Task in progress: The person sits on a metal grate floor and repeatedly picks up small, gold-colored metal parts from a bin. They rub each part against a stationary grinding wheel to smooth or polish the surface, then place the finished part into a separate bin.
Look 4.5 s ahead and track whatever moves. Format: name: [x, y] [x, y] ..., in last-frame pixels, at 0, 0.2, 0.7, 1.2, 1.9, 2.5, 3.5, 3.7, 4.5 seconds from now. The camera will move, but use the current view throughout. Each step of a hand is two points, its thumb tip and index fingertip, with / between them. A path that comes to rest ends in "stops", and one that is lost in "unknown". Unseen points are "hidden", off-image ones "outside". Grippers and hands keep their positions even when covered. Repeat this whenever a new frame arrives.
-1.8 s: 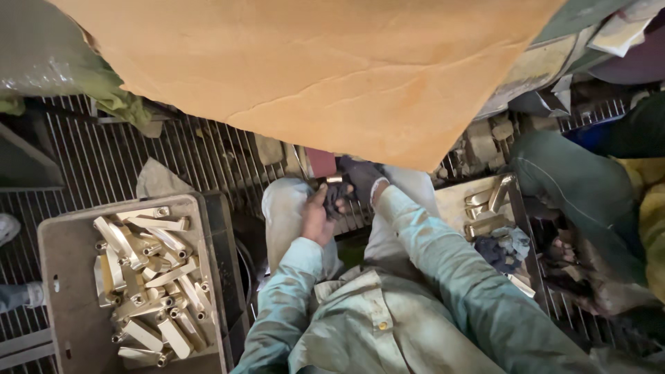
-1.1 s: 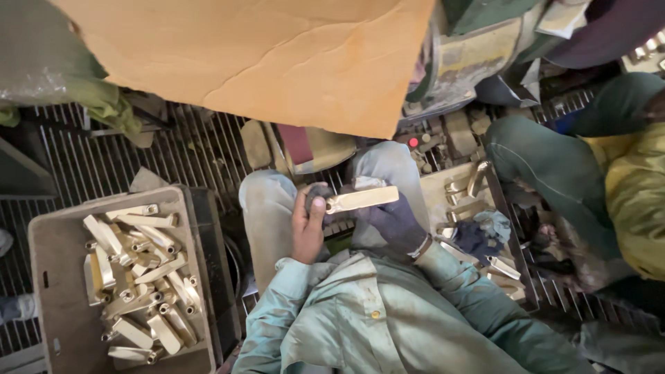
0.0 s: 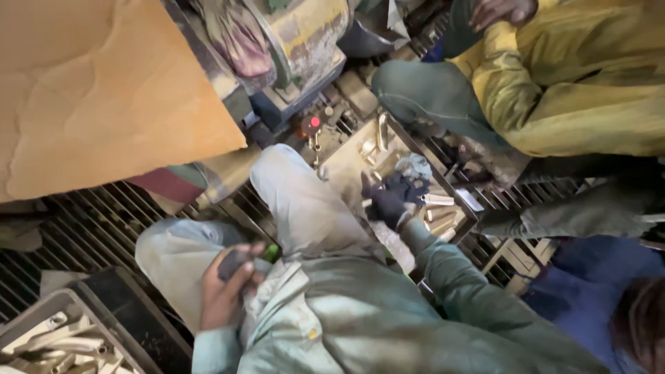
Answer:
brass lever handle: [372, 193] [356, 201] [355, 159] [361, 155] stops
brass lever handle: hidden hidden hidden hidden hidden [94, 340] [229, 235] [233, 230] [233, 207]
small dark gray pad: [234, 265] [212, 285] [217, 270] [177, 278] [133, 318] [92, 354] [211, 247] [219, 242] [235, 219]
left hand: [249, 263]/[245, 248] [229, 282]/[222, 266] [235, 270]/[228, 252] [186, 273]/[176, 264] [99, 303]/[86, 303] [103, 330]/[80, 332] [195, 233]/[201, 213] [202, 223]/[212, 212] [220, 202]/[228, 193]
right hand: [361, 186]/[356, 191] [349, 207]/[346, 204] [346, 176]/[344, 170] [264, 224]/[259, 212] [257, 230]/[253, 219] [214, 278]/[197, 266] [266, 239]/[253, 230] [265, 240]/[250, 225] [235, 230]/[233, 210]

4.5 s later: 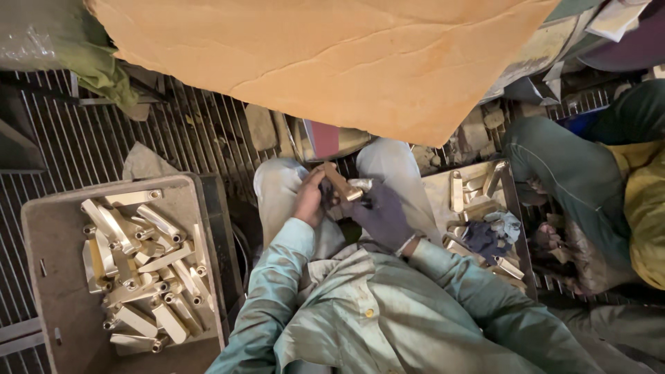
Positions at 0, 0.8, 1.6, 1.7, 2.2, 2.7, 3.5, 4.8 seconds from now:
brass lever handle: [340, 183] [336, 172] [328, 165] [329, 165] [329, 202] [332, 207] [330, 172] [320, 158]
small dark gray pad: [326, 191] [324, 184] [318, 195] [318, 197] [313, 205] [314, 209] [320, 183] hidden
left hand: [323, 170]/[332, 166] [319, 159]/[325, 157] [311, 152]/[322, 149] [312, 150]/[322, 147] [306, 178]/[319, 169] [306, 183]/[320, 174] [314, 162]/[321, 156] [303, 142]/[315, 137]
right hand: [345, 206]/[349, 187] [342, 186]/[347, 170] [322, 173]/[328, 161] [323, 175]/[329, 163] [341, 240]/[343, 208] [346, 247]/[348, 215] [336, 187]/[340, 170] [311, 162]/[317, 150]

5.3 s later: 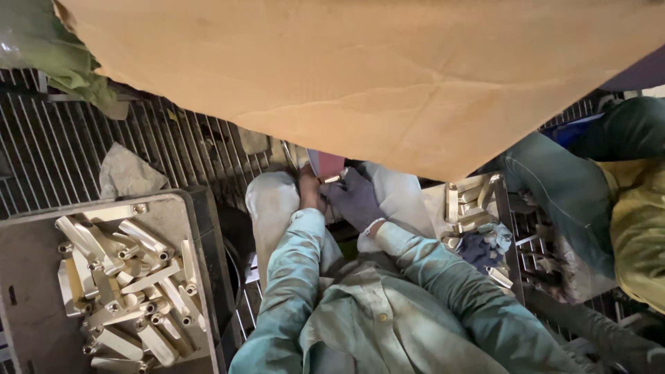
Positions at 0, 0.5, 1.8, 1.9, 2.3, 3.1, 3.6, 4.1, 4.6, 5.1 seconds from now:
brass lever handle: [331, 178] [336, 197] [341, 226] [342, 229] [342, 220] [328, 192] [325, 185] [326, 187] stops
small dark gray pad: hidden [323, 198] [313, 217] [313, 217] [323, 221] [317, 199] hidden hidden hidden hidden
left hand: [312, 152]/[325, 147] [315, 173]/[327, 167] [324, 210]/[325, 198] [326, 209]/[328, 200] [319, 197]/[329, 188] [313, 177]/[324, 176] [306, 167]/[312, 162] [301, 151]/[317, 160] [306, 149]/[316, 148] [315, 160]/[324, 153]
right hand: [324, 186]/[329, 175] [340, 222]/[344, 203] [358, 261]/[360, 228] [361, 257]/[353, 225] [358, 254]/[339, 233] [326, 228]/[324, 219] [330, 188]/[320, 182] [319, 175]/[313, 172] [312, 192]/[313, 189] [334, 190]/[323, 188]

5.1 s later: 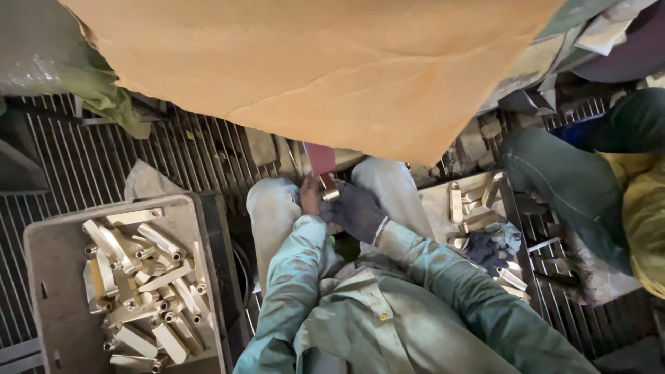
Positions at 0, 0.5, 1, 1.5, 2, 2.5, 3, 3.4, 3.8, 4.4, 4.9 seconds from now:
brass lever handle: [329, 188] [345, 236] [350, 241] [348, 238] [361, 232] [360, 234] [365, 210] [356, 232] [333, 235] [331, 223] [327, 202]
small dark gray pad: hidden [327, 233] [329, 236] [326, 231] [321, 244] [317, 244] [333, 252] [311, 234] [306, 220] [316, 222] [316, 210]
left hand: [317, 161]/[325, 154] [319, 217]/[327, 197] [322, 221]/[327, 203] [319, 213]/[327, 201] [325, 239]/[329, 231] [308, 233]/[314, 226] [327, 237]/[337, 233] [325, 231]/[321, 213] [323, 216]/[320, 202] [313, 204]/[324, 196] [314, 189]/[329, 184]
right hand: [334, 186]/[324, 185] [356, 264]/[337, 241] [368, 251]/[340, 244] [367, 248]/[339, 239] [377, 247]/[350, 224] [378, 248]/[352, 228] [371, 242]/[356, 206] [364, 245]/[358, 217] [345, 270]/[330, 241] [341, 253]/[326, 231] [329, 229]/[328, 218]

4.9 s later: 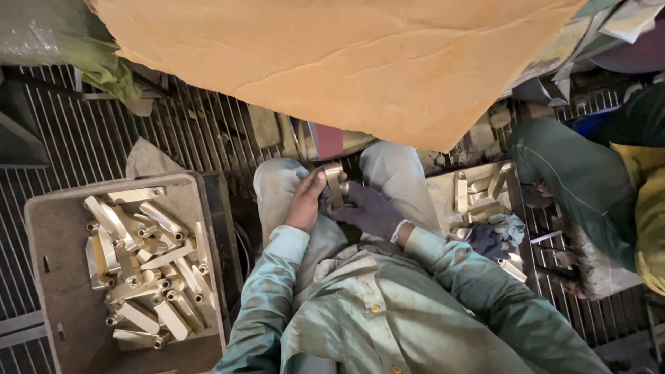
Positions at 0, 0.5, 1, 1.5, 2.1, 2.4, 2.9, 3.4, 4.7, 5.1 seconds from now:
brass lever handle: [335, 186] [334, 180] [331, 174] [329, 175] [332, 181] [331, 181] [327, 175] [335, 182] [340, 195] [335, 187]
left hand: [321, 173]/[336, 168] [321, 166]/[337, 165] [320, 163]/[334, 162] [320, 150]/[330, 149] [319, 168]/[333, 163] [318, 168]/[332, 166] [317, 148]/[330, 148] [319, 165]/[335, 164] [352, 200]/[325, 184] [338, 190]/[330, 171]
right hand: [336, 214]/[335, 202] [335, 206]/[334, 204] [332, 181]/[330, 188] [327, 168]/[323, 172] [335, 205]/[334, 194] [334, 205]/[334, 202] [326, 166]/[328, 173] [335, 207]/[336, 205] [351, 224]/[348, 207] [343, 215]/[345, 198]

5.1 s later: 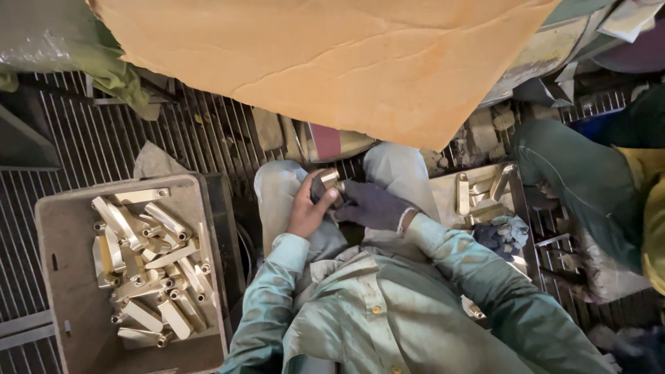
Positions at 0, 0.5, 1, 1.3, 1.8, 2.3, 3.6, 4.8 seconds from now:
brass lever handle: [332, 187] [332, 180] [327, 176] [333, 180] [333, 187] [344, 211] [338, 181] [336, 179]
left hand: [335, 190]/[328, 171] [328, 175]/[331, 171] [319, 158]/[328, 152] [324, 170]/[331, 164] [343, 192]/[325, 178] [338, 204]/[341, 185] [328, 173]/[334, 170] [331, 168]/[332, 164]
right hand: [339, 215]/[342, 198] [334, 200]/[331, 200] [327, 165]/[323, 169] [336, 199]/[335, 201] [344, 214]/[350, 199] [350, 241]/[334, 218] [332, 202]/[334, 195] [335, 203]/[339, 197]

